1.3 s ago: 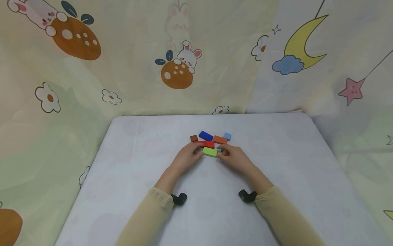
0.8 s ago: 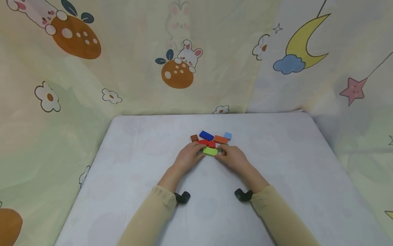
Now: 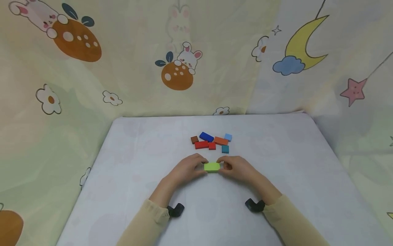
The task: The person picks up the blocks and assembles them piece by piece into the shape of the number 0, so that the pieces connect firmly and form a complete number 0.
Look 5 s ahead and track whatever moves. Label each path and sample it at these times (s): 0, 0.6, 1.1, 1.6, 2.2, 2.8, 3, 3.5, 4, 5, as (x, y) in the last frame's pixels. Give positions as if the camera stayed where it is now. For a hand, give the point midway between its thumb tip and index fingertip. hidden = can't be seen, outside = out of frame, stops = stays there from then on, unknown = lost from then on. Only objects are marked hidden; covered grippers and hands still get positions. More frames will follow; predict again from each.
teal square block: (225, 149) (225, 149) (225, 149) (225, 149) (225, 154) (224, 165) stops
right hand: (219, 169) (220, 174) (226, 158) (228, 148) (227, 154) (225, 166) stops

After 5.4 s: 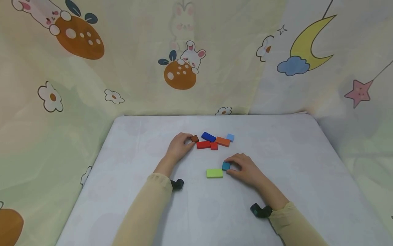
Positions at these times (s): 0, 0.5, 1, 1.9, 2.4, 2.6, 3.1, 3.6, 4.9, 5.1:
brown square block: (195, 139) (196, 147) (200, 165) stops
left hand: (195, 141) (196, 150) (200, 168) (203, 170) stops
right hand: (227, 168) (227, 168) (226, 168) (227, 168) (227, 168) (227, 168) (228, 162) (230, 143) (226, 138) (227, 138)

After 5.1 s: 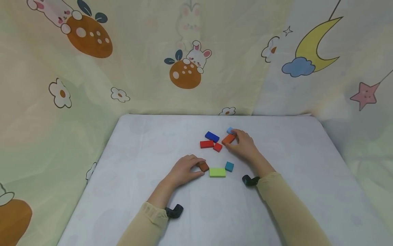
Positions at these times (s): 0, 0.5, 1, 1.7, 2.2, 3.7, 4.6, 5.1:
orange rectangular block: (228, 139) (229, 149) (230, 154) stops
left hand: (206, 168) (206, 168) (206, 168) (206, 168) (206, 169) (206, 165) (204, 145) (201, 139)
right hand: (230, 138) (231, 149) (233, 154) (232, 155) (233, 154) (232, 161) stops

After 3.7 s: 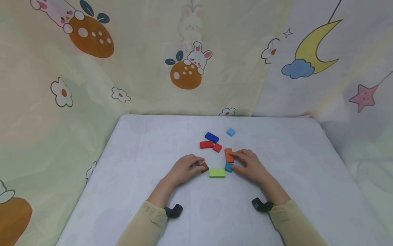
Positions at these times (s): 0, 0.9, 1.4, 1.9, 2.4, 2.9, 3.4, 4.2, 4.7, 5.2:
red rectangular block: (206, 145) (206, 145) (206, 143) (205, 143) (204, 141) (203, 149) (201, 155) stops
left hand: (206, 165) (203, 145) (201, 140) (205, 144) (204, 143) (203, 151) (202, 155) (201, 154) (202, 159) (203, 161)

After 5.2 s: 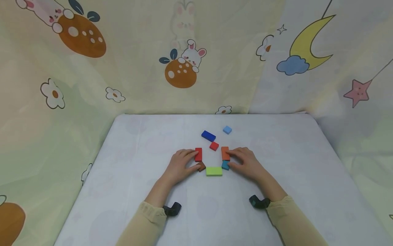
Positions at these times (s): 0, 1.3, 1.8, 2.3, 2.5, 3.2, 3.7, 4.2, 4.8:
red square block: (214, 146) (214, 146) (214, 146) (214, 143) (215, 140) (222, 142) stops
right hand: (229, 159) (225, 148) (216, 147) (216, 144) (216, 142) (224, 141) stops

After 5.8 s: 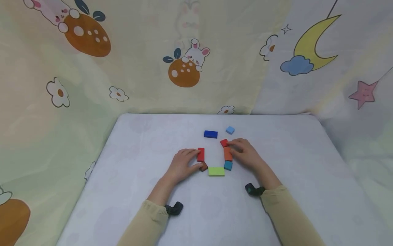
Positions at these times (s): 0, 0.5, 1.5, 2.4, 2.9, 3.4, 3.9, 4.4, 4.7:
light blue square block: (230, 130) (230, 130) (232, 129) (223, 131) (222, 131) (208, 130) (203, 141) stops
left hand: (202, 158) (209, 139) (228, 133) (224, 132) (222, 130) (210, 132) (205, 142) stops

